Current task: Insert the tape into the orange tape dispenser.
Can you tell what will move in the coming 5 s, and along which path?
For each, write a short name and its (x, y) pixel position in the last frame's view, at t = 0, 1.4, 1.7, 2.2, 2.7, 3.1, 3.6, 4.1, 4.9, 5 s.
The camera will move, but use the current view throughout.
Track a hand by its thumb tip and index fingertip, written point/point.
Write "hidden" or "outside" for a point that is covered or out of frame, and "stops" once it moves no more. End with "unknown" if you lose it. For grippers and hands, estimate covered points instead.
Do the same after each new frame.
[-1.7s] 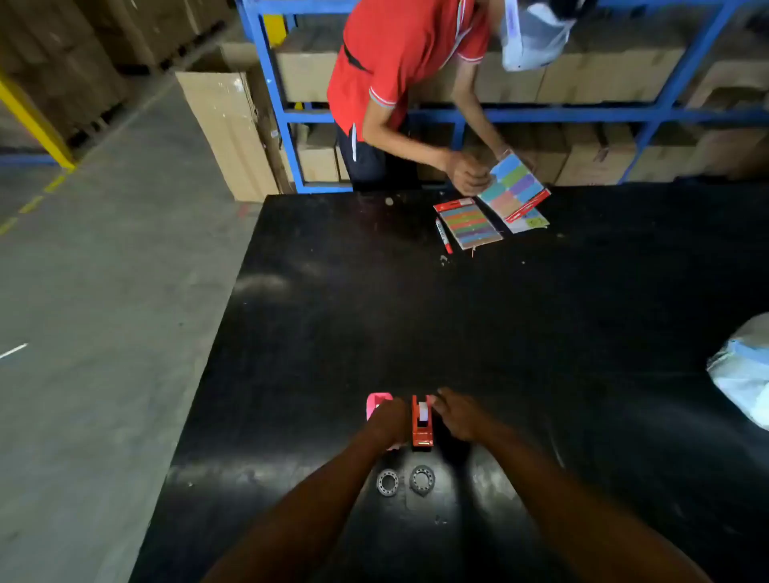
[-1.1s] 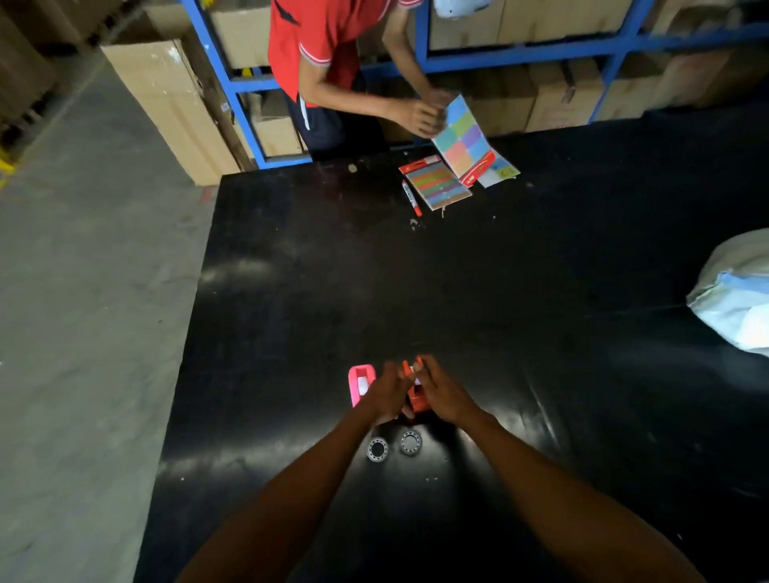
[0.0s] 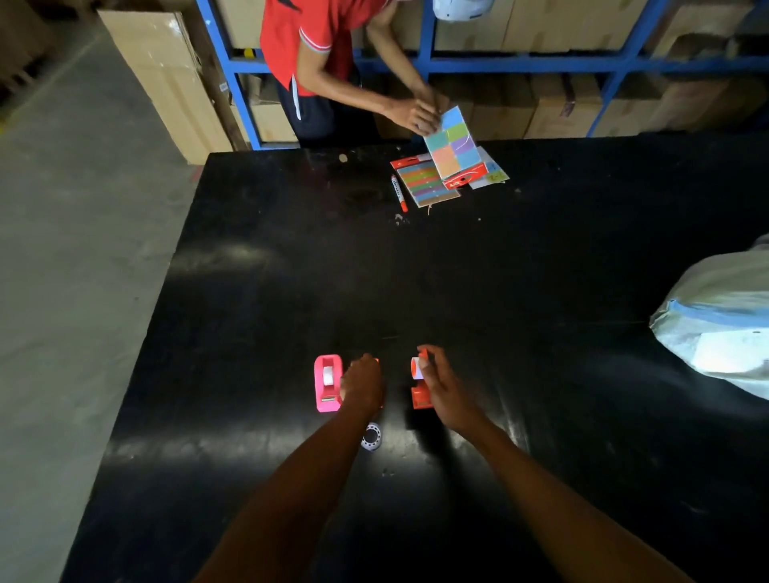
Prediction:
orange tape dispenser body: (422, 385) (437, 387) (438, 387) (443, 400) (412, 406) (409, 421) (400, 437) (397, 420) (409, 391) (412, 390)
orange dispenser side piece: (376, 364) hidden (368, 381) (368, 381) (368, 381) (368, 381) (368, 381) (368, 381) (372, 381) (377, 376)
small clear tape roll: (371, 436) (371, 436) (371, 436) (371, 436) (371, 436) (370, 439) (380, 423) (385, 411) (407, 371) (409, 371)
small clear tape roll: (416, 368) (393, 384) (413, 401) (422, 407) (421, 409) stops
left hand: (376, 374)/(370, 366) (400, 393)/(395, 378) (413, 411)/(410, 394) (427, 411)/(421, 398) (370, 414)/(375, 394) (371, 452)/(374, 415) (389, 443)/(391, 413) (384, 418)/(384, 402) (374, 380)/(366, 368) (379, 377)/(369, 362)
right hand: (422, 355)/(415, 349) (444, 363)/(438, 353) (447, 364)/(442, 352) (450, 379)/(445, 369) (418, 385)/(413, 374) (411, 400)/(407, 387) (394, 414)/(385, 400) (393, 397)/(385, 380) (417, 372)/(410, 356) (418, 369)/(411, 354)

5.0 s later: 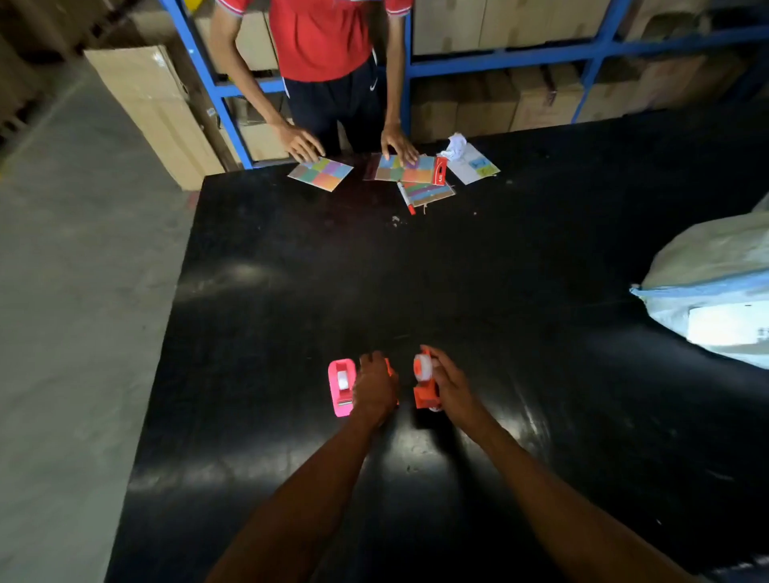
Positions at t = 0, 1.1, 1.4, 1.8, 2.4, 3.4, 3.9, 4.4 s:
orange tape dispenser body: (427, 385) (420, 375) (414, 373) (410, 374) (404, 366) (384, 373) (387, 374) (371, 361)
orange dispenser side piece: (390, 375) (407, 368) (401, 369) (396, 373) (391, 363) (372, 366) (377, 368) (362, 358)
small clear tape roll: (422, 367) (419, 356) (412, 356) (405, 359) (400, 349) (380, 353) (383, 360) (369, 351)
left hand: (393, 375)/(381, 362) (415, 368)/(406, 345) (412, 368)/(405, 346) (410, 370)/(403, 349) (393, 349)/(394, 337) (366, 342)/(397, 354) (368, 345)/(395, 361) (355, 343)/(384, 351)
right hand: (431, 363)/(422, 350) (425, 351)/(416, 337) (419, 350)/(410, 337) (413, 353)/(402, 340) (406, 339)/(395, 328) (378, 365)/(374, 343) (384, 350)/(381, 344) (374, 382)/(374, 378)

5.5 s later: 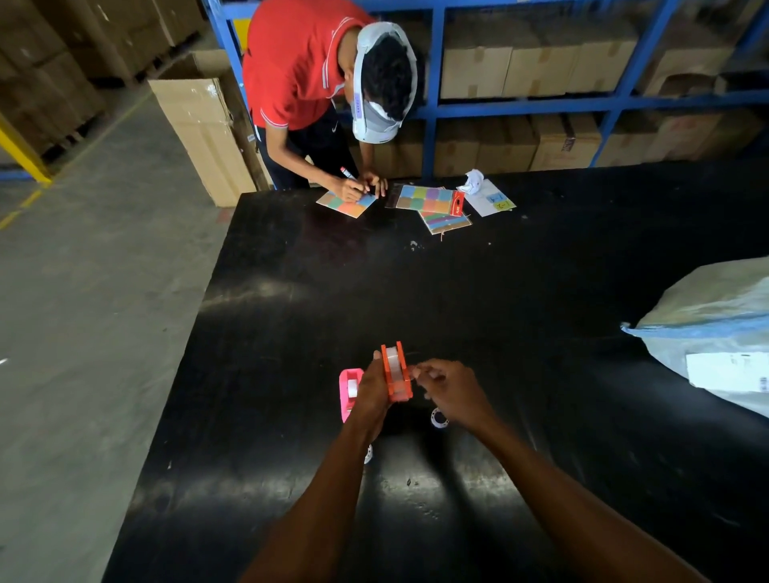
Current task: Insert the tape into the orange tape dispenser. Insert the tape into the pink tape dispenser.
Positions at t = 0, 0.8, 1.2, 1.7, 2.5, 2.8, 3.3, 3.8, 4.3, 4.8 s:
orange tape dispenser body: (398, 374) (406, 386) stops
orange dispenser side piece: (388, 374) (398, 385) (398, 387) (397, 389) (398, 391) (395, 384) stops
small clear tape roll: (394, 364) (405, 375) (404, 379) stops
left hand: (383, 353)/(413, 371) (394, 389)/(397, 381) (400, 394)/(404, 378) (405, 389)/(407, 379) (403, 400)/(408, 388) (403, 400)/(409, 395) (379, 387)/(384, 375) (328, 403)/(323, 370) (351, 418)/(341, 366) (333, 417)/(334, 369)
right hand: (416, 373)/(410, 373) (418, 384)/(407, 384) (415, 387)/(404, 382) (414, 389)/(405, 386) (430, 392)/(424, 401) (427, 387)/(419, 397) (425, 378)/(416, 379) (372, 380)/(369, 379) (350, 396)/(356, 379) (355, 391)/(356, 384)

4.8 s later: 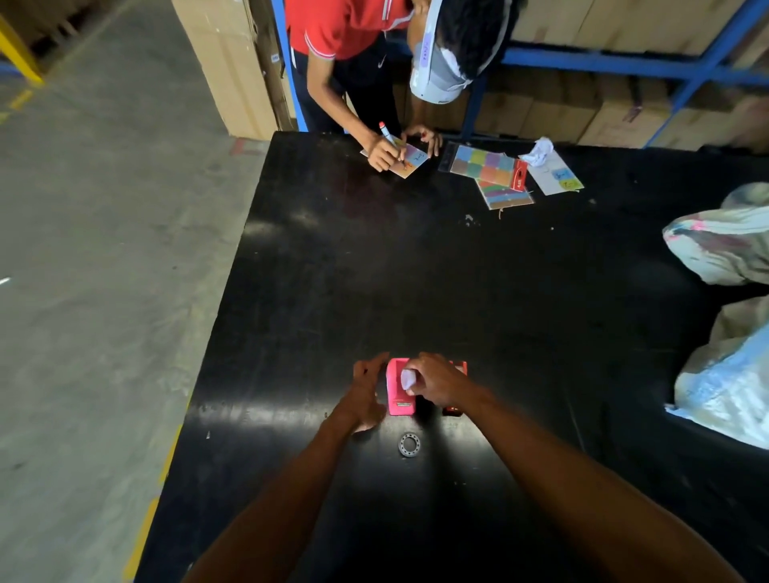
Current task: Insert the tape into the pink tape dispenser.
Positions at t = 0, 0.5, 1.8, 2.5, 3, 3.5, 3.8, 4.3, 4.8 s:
small clear tape roll: (410, 445) (410, 445) (410, 445) (409, 425) (410, 409) (403, 400) stops
small clear tape roll: (408, 380) (402, 371) hidden (429, 457) stops
left hand: (383, 408)/(386, 356) (394, 379)/(394, 373) (387, 395)/(382, 390) (386, 405)/(379, 397) (389, 406)/(383, 399) (396, 400)/(396, 395) (392, 402)/(395, 394) (389, 399)/(390, 396) (386, 400)/(388, 395)
right hand: (411, 386)/(410, 376) (403, 385)/(401, 368) (406, 469)/(417, 423) (406, 437)/(402, 422) (406, 398)/(405, 400) (402, 404)/(401, 383) (404, 408)/(405, 382) (403, 405)/(400, 376) (405, 408)/(400, 384)

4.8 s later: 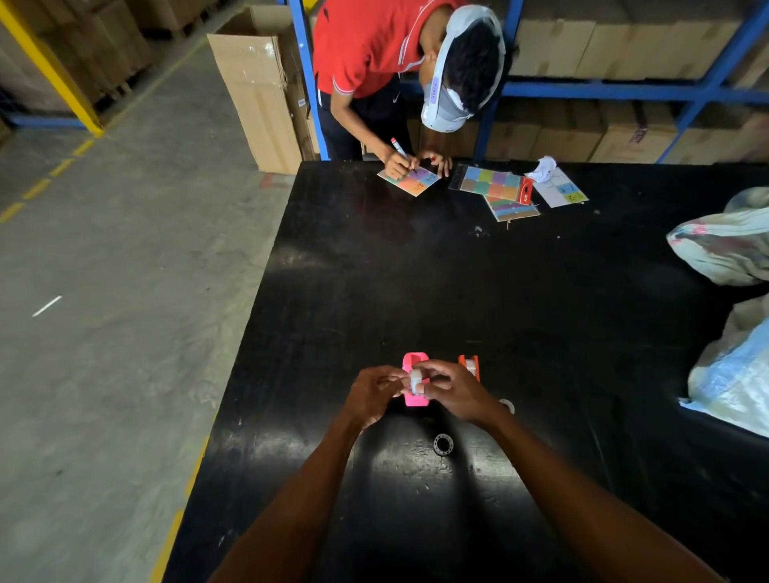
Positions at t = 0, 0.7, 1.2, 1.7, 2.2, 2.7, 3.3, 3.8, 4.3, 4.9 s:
left hand: (401, 384)/(404, 382) (410, 389)/(415, 386) (410, 379)/(406, 352) (413, 377)/(414, 353) (407, 369)/(409, 353) stops
right hand: (419, 391)/(414, 370) (425, 396)/(423, 377) (418, 376)/(418, 359) (420, 371)/(419, 358) (422, 374)/(421, 360) (423, 373)/(421, 362) (423, 375)/(420, 368) (422, 373)/(418, 364) stops

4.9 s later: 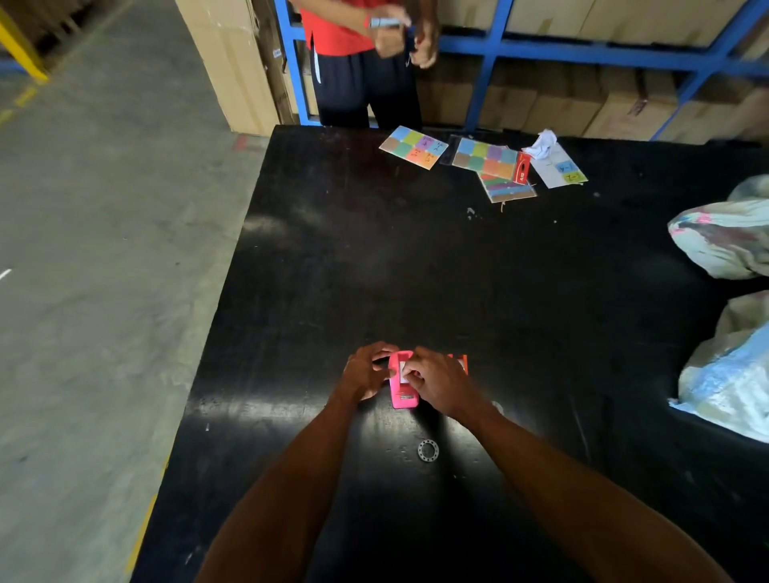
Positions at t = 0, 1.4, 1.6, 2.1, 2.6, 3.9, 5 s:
small clear tape roll: (496, 408) (496, 408) (496, 408) (496, 408) (496, 408) (485, 395) (356, 382)
small clear tape roll: (428, 451) (428, 451) (428, 451) (428, 451) (428, 451) (384, 412) (331, 382)
left hand: (389, 376)/(394, 356) (394, 374)/(398, 354) (395, 375)/(397, 354) (394, 374)/(397, 354) (403, 378)/(398, 351) (392, 418)/(392, 405) (331, 402)/(333, 368)
right hand: (409, 372)/(408, 378) (405, 407)/(409, 398) (405, 401)/(403, 388) (408, 396)/(410, 379) (422, 402)/(421, 390) (475, 403)/(481, 388) (363, 382)/(362, 364)

